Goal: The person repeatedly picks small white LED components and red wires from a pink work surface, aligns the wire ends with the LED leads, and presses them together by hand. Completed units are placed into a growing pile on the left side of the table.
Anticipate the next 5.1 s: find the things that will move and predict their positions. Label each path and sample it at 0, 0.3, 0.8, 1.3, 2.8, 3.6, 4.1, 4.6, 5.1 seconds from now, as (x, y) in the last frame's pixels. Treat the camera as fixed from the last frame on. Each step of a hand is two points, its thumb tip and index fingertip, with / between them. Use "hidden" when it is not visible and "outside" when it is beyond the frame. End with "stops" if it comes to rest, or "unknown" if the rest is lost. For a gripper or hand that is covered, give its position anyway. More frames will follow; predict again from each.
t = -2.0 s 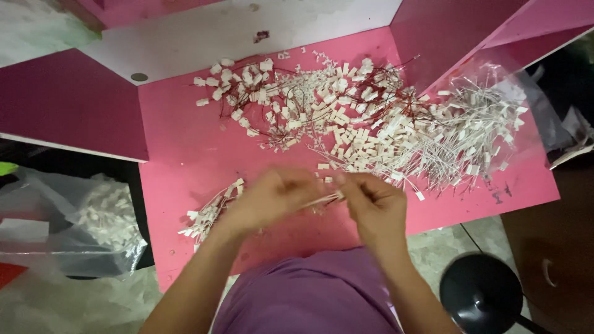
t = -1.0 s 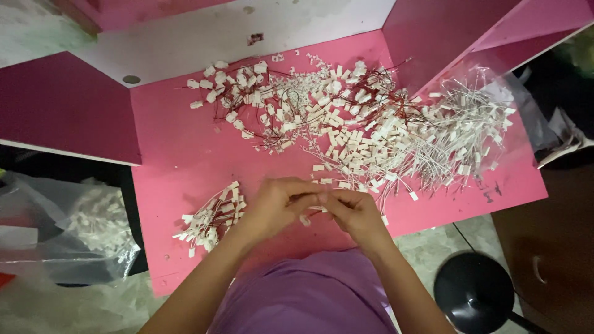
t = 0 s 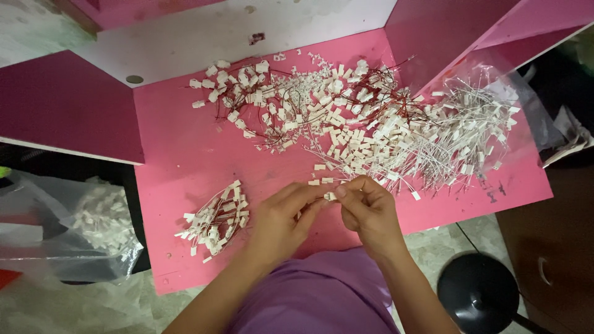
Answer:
assembled white and red wire harness: (320, 199) (320, 200) (302, 210) hidden hidden hidden hidden hidden hidden
red wire with white plug: (241, 124) (241, 124) (241, 124) (241, 124) (323, 193) (321, 191) (317, 190) (315, 198) (316, 205)
left hand: (322, 204)/(330, 184) (321, 203)/(329, 184) (306, 214)/(308, 196) (229, 141)/(230, 141) (327, 200)/(331, 194) (322, 201)/(325, 200) (315, 198)/(315, 198) (310, 207)/(308, 209) (311, 213)/(307, 216)
right hand: (343, 189)/(341, 194) (342, 189)/(341, 194) (320, 196)/(318, 201) (333, 185)/(329, 197) (345, 185)/(337, 182) (340, 184)/(325, 181) (336, 182)/(328, 181) (349, 193)/(335, 181) (341, 199)/(326, 192)

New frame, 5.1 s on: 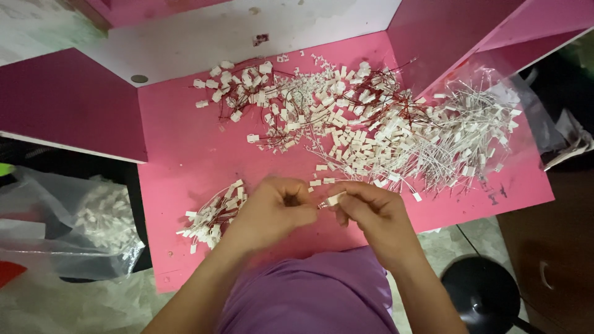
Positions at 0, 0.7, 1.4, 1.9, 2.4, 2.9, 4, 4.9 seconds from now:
red wire with white plug: (318, 206) (313, 203) (293, 211) (305, 207) (309, 211) (311, 210) (309, 208) (306, 213)
small white connector housing: (334, 199) (328, 200) (322, 204) (332, 204) (319, 210) (324, 205) (327, 201) (329, 204)
left hand: (314, 214)/(309, 217) (317, 208)/(314, 212) (297, 202)/(301, 201) (264, 235)/(263, 228) (311, 198)/(310, 188) (314, 208)/(323, 188) (320, 211)/(319, 198) (322, 213)/(326, 194)
right hand: (343, 201)/(328, 194) (336, 202)/(321, 194) (329, 203)/(315, 197) (341, 201)/(331, 197) (323, 200)/(315, 206) (330, 200)/(326, 203) (342, 197)/(340, 197) (342, 199)/(341, 202)

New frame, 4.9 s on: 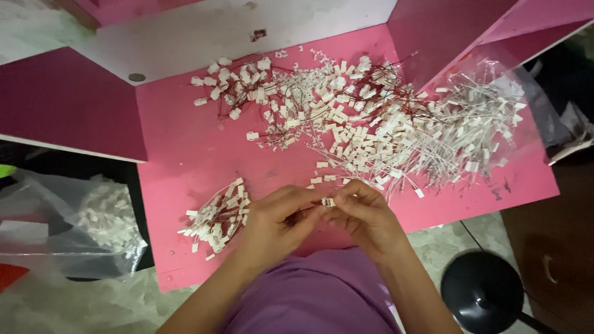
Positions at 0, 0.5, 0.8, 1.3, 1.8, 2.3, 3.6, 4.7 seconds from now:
red wire with white plug: (304, 211) (306, 211) (304, 209) (310, 212) (315, 219) (357, 220) (319, 226) (331, 227)
small white connector housing: (328, 201) (327, 203) (327, 203) (329, 205) (328, 213) (373, 217) (341, 210) (359, 207)
white wire pair with plug: hidden hidden hidden hidden hidden hidden (278, 195) (307, 216)
left hand: (320, 211)/(324, 192) (318, 212)/(324, 191) (315, 208)/(320, 187) (320, 218)/(328, 193) (320, 222)/(323, 207) (337, 178)/(335, 180) (293, 178)/(296, 184) (320, 180)/(333, 194)
right hand: (341, 197)/(340, 199) (340, 197)/(337, 199) (340, 198)/(339, 199) (342, 198)/(340, 199) (340, 209)/(338, 208) (376, 211)/(369, 213) (332, 192)/(329, 190) (351, 182)/(348, 177)

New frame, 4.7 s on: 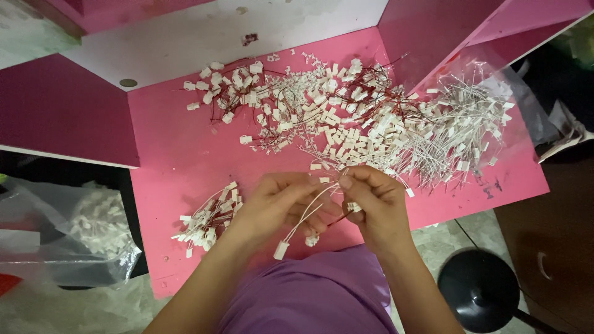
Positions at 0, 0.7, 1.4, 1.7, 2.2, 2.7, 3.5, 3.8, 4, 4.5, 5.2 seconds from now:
small white connector housing: (354, 207) (353, 208) (358, 203) (353, 208) (344, 192) (338, 192) (329, 192) (331, 190) (327, 199) (335, 194) (327, 184)
white wire pair with plug: (303, 217) (326, 184) (316, 195) (327, 186) (330, 197) (328, 196) (324, 194) (324, 193) (323, 201) (307, 208) (309, 188)
left hand: (315, 180)/(328, 194) (323, 182)/(322, 182) (329, 192)/(328, 189) (322, 194)/(320, 194) (324, 202)/(320, 205) (322, 204)/(313, 206) (324, 198)/(319, 202) (322, 197)/(320, 202) (322, 202)/(319, 205) (271, 154)/(264, 156) (323, 190)/(326, 175)
right hand: (346, 182)/(342, 178) (343, 181)/(337, 175) (350, 179)/(344, 179) (346, 182)/(340, 185) (362, 177)/(352, 185) (345, 179)/(331, 175) (334, 182)/(326, 173) (338, 178)/(329, 172) (331, 185)/(325, 180) (337, 181)/(332, 190) (336, 178)/(334, 179)

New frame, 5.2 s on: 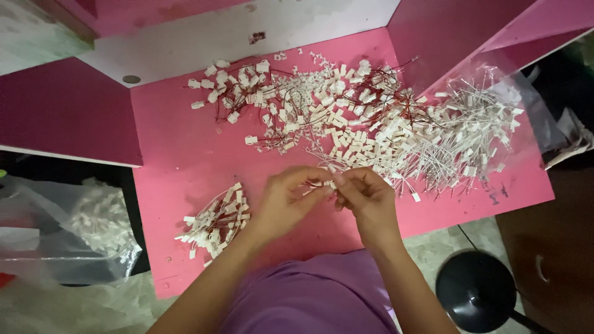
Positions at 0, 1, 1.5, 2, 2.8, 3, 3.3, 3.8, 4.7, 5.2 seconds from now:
red wire with white plug: hidden hidden hidden (283, 149) (282, 165) (282, 166) (282, 164) (284, 160) (315, 177) (315, 213)
small white connector housing: hidden hidden hidden hidden hidden hidden hidden hidden (342, 185) (370, 185)
left hand: (328, 191)/(331, 176) (225, 202)/(219, 196) (296, 132)/(295, 116) (287, 145)/(286, 151) (284, 164)/(283, 167) (283, 165)/(282, 168) (284, 165)/(283, 167) (284, 159)/(285, 162) (315, 173)/(317, 170) (324, 187)/(327, 185)
right hand: (341, 179)/(339, 180) (349, 189)/(344, 187) (340, 174)/(335, 176) (324, 138)/(334, 115) (318, 145)/(335, 123) (321, 145)/(328, 130) (326, 149)/(334, 142) (346, 117)/(345, 120) (320, 185)/(316, 188) (346, 175)/(335, 176)

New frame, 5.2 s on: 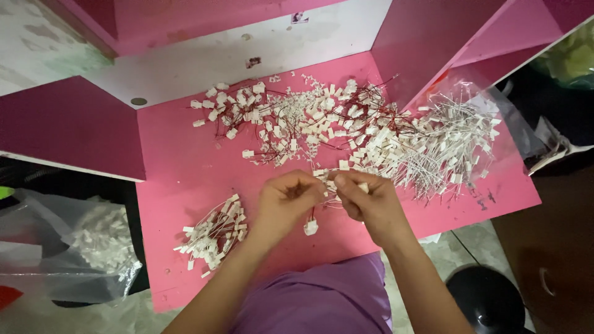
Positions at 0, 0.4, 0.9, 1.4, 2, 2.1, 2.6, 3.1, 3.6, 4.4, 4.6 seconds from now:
red wire with white plug: (312, 216) (304, 219) (325, 194) (320, 196) (333, 209) (334, 209) (329, 205) (333, 208) (332, 209) (305, 225) (304, 223)
small white connector housing: (363, 187) (366, 190) (364, 192) (356, 222) (361, 220) (362, 221) (366, 221) (362, 213) (359, 214) (372, 203) (371, 200)
left hand: (319, 191)/(323, 190) (318, 187)/(322, 188) (320, 193)/(320, 193) (316, 205)/(319, 205) (325, 219)/(323, 217) (326, 219)/(322, 218) (320, 217)/(314, 216) (327, 220)/(321, 218) (326, 218)/(321, 219) (320, 214)/(319, 218) (319, 216)/(319, 218)
right hand: (340, 179)/(330, 180) (340, 181)/(334, 183) (336, 181)/(326, 181) (340, 188)/(324, 188) (344, 192)/(337, 189) (342, 190)/(338, 189) (345, 198)/(335, 186) (352, 195)/(343, 198) (351, 195)/(343, 199) (352, 202)/(343, 206) (354, 196)/(344, 203)

